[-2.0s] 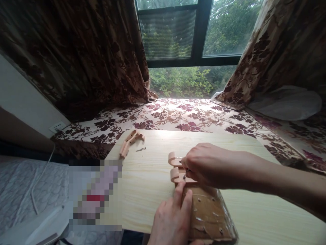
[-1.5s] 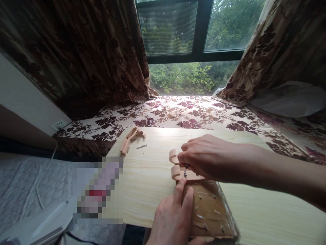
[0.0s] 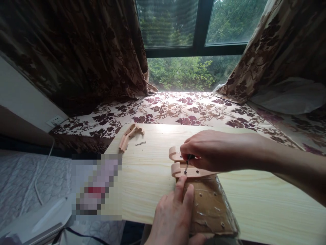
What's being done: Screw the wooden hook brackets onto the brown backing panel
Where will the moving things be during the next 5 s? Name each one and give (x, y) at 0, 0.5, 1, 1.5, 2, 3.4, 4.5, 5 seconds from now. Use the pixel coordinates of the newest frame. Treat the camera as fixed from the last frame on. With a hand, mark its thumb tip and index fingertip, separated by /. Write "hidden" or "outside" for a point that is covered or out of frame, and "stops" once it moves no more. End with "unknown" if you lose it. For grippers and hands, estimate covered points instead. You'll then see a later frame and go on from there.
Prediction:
left hand: (194, 242)/(190, 188) (193, 238)/(191, 187) (192, 239)/(190, 188) (199, 238)/(191, 188) (199, 236)/(192, 187) (201, 234)/(192, 186) stops
right hand: (195, 160)/(192, 165) (193, 157)/(186, 154) (194, 154)/(192, 156) (192, 155)/(198, 160) (193, 157)/(193, 160) (186, 155)/(186, 152) stops

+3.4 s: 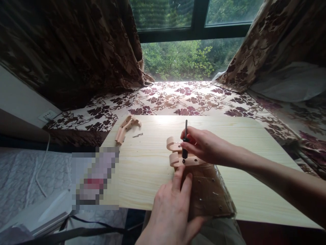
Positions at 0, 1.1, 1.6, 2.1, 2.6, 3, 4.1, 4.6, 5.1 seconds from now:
small black-handled screwdriver: (185, 144) (184, 145) (184, 145) (184, 145) (184, 146) (184, 145) (200, 153) (196, 153) (186, 154)
left hand: (197, 217)/(189, 174) (198, 218)/(189, 174) (198, 217)/(190, 174) (198, 216)/(191, 173) (197, 217)/(191, 173) (196, 217)/(192, 174) (198, 208)/(189, 167) (199, 212)/(186, 171) (198, 212)/(187, 171)
right hand: (183, 145)/(183, 141) (181, 144)/(181, 143) (181, 145)/(181, 142) (181, 145)/(181, 144) (181, 147)/(182, 145) (180, 147)/(181, 145) (209, 155)/(206, 156) (200, 157)/(204, 158) (187, 154)/(196, 160)

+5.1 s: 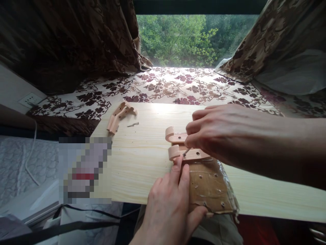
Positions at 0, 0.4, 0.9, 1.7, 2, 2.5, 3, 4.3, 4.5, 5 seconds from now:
left hand: (197, 208)/(187, 165) (193, 208)/(187, 167) (191, 204)/(188, 169) (192, 207)/(188, 168) (192, 207)/(187, 168) (190, 207)/(186, 169) (190, 207)/(186, 168) (183, 197)/(184, 168) (187, 199)/(184, 168) (194, 204)/(185, 170)
right hand: (191, 149)/(202, 156) (197, 146)/(196, 153) (193, 140)/(197, 147) (195, 148)/(196, 152) (196, 140)/(201, 148) (200, 143)/(207, 154) (194, 147)/(193, 155) (200, 139)/(201, 149) (198, 139)/(197, 146) (193, 141)/(185, 142)

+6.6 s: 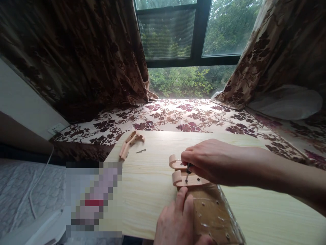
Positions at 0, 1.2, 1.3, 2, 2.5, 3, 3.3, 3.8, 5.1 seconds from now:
small metal screw: (186, 182) (189, 181) (189, 180) (189, 181) (190, 181) (190, 181) (190, 182) (189, 181) (192, 185)
left hand: (202, 240)/(192, 197) (200, 238)/(192, 198) (200, 238)/(191, 197) (200, 238)/(191, 198) (199, 236)/(191, 198) (199, 235)/(192, 197) (202, 236)/(193, 198) (201, 236)/(193, 197) (197, 230)/(202, 212)
right hand: (194, 168)/(197, 173) (192, 166)/(197, 172) (191, 166)/(197, 169) (194, 164)/(199, 168) (190, 165)/(198, 170) (192, 166)/(195, 169) (192, 165)/(197, 168) (193, 162)/(200, 169) (199, 170)/(204, 176)

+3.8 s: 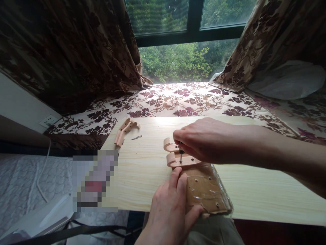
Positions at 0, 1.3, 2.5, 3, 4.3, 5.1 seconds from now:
small black-handled screwdriver: (181, 151) (184, 154) (183, 153) (182, 158) stops
left hand: (193, 207)/(186, 176) (190, 202)/(194, 188) (193, 201)/(191, 176) stops
right hand: (185, 144)/(192, 150) (191, 151)/(195, 156) (187, 153)/(191, 156) (185, 152)/(193, 156) (187, 154)/(192, 157) (190, 156)/(199, 162)

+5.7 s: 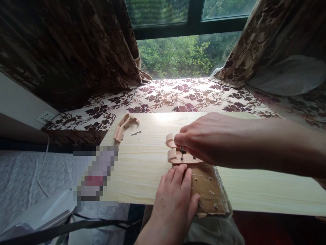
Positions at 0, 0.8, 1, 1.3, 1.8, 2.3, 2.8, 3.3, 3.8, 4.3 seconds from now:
right hand: (190, 151)/(203, 156) (188, 144)/(199, 150) (192, 144)/(200, 150) (190, 149)/(198, 157) (191, 150)/(202, 155) (190, 149)/(199, 153) (187, 144)/(197, 149) (188, 146)/(197, 152) (193, 150)/(202, 156) (191, 148)/(196, 152)

